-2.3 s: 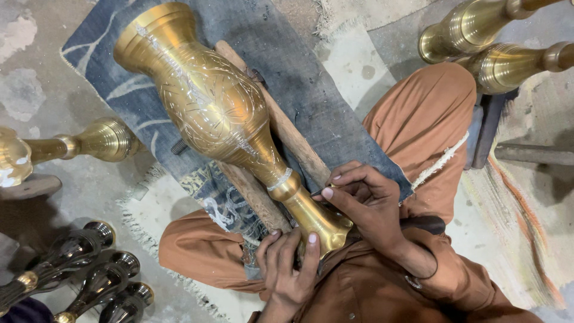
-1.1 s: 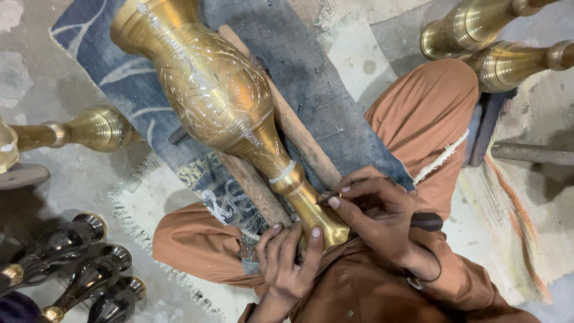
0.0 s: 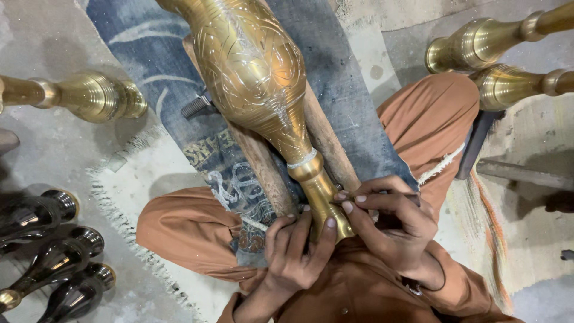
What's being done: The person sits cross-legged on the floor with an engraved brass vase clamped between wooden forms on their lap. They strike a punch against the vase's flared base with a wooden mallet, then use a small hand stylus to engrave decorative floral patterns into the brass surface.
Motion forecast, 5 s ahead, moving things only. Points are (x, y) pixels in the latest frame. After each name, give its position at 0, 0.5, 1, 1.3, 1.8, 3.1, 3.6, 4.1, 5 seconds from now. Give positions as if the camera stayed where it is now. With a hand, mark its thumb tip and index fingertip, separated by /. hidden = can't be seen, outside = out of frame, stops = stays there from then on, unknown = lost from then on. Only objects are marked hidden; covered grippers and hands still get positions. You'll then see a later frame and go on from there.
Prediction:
small engraving stylus: (372, 199) (369, 213) (361, 208) (376, 189) (358, 177) (359, 187) (362, 193) (367, 198) (370, 204)
left hand: (321, 226)/(331, 219) (332, 229)/(334, 220) (326, 229)/(334, 220) (322, 230)/(341, 228) (327, 239)/(355, 220) (317, 238)/(354, 221) (326, 238)/(352, 221) (331, 241)/(348, 223) (330, 240)/(348, 220)
right hand: (347, 204)/(360, 198) (344, 211)/(356, 208) (346, 215)/(354, 206) (366, 197)/(385, 172) (349, 182)/(356, 172) (349, 192)/(355, 185) (350, 201)/(359, 196) (350, 204)/(361, 199) (345, 207)/(356, 204)

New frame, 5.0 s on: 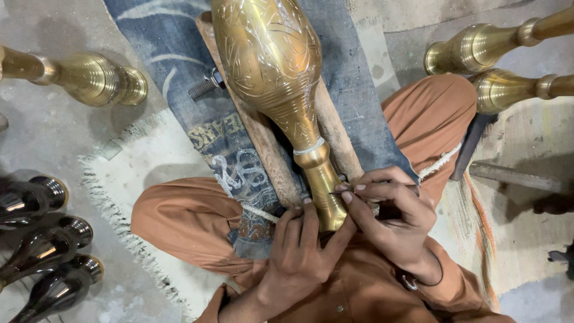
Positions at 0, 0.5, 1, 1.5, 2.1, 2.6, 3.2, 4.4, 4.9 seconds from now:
small engraving stylus: (373, 190) (373, 195) (365, 178) (362, 173) (403, 181) (378, 198) (381, 184) (391, 213) (394, 187)
left hand: (331, 227)/(350, 207) (334, 227)/(350, 208) (328, 223)/(344, 213) (315, 222)/(333, 210) (326, 228)/(334, 212) (313, 228)/(313, 213) (319, 224)/(323, 209) (308, 228)/(312, 215) (308, 227)/(315, 217)
right hand: (348, 193)/(359, 190) (347, 195)/(358, 193) (355, 192)/(354, 181) (351, 200)/(342, 189) (385, 197)/(380, 186) (372, 220)/(364, 209) (359, 197)/(360, 183) (372, 213)/(367, 197) (367, 213)/(363, 190)

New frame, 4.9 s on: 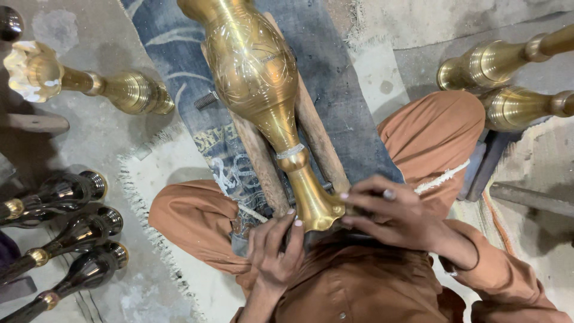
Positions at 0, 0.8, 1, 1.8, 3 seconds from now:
small engraving stylus: (374, 197) (343, 173) (341, 172) (336, 171) (337, 171)
right hand: (349, 221)/(342, 197) (336, 183)/(338, 163) (335, 183)/(339, 169) (329, 179)/(336, 168) (325, 180)/(333, 170)

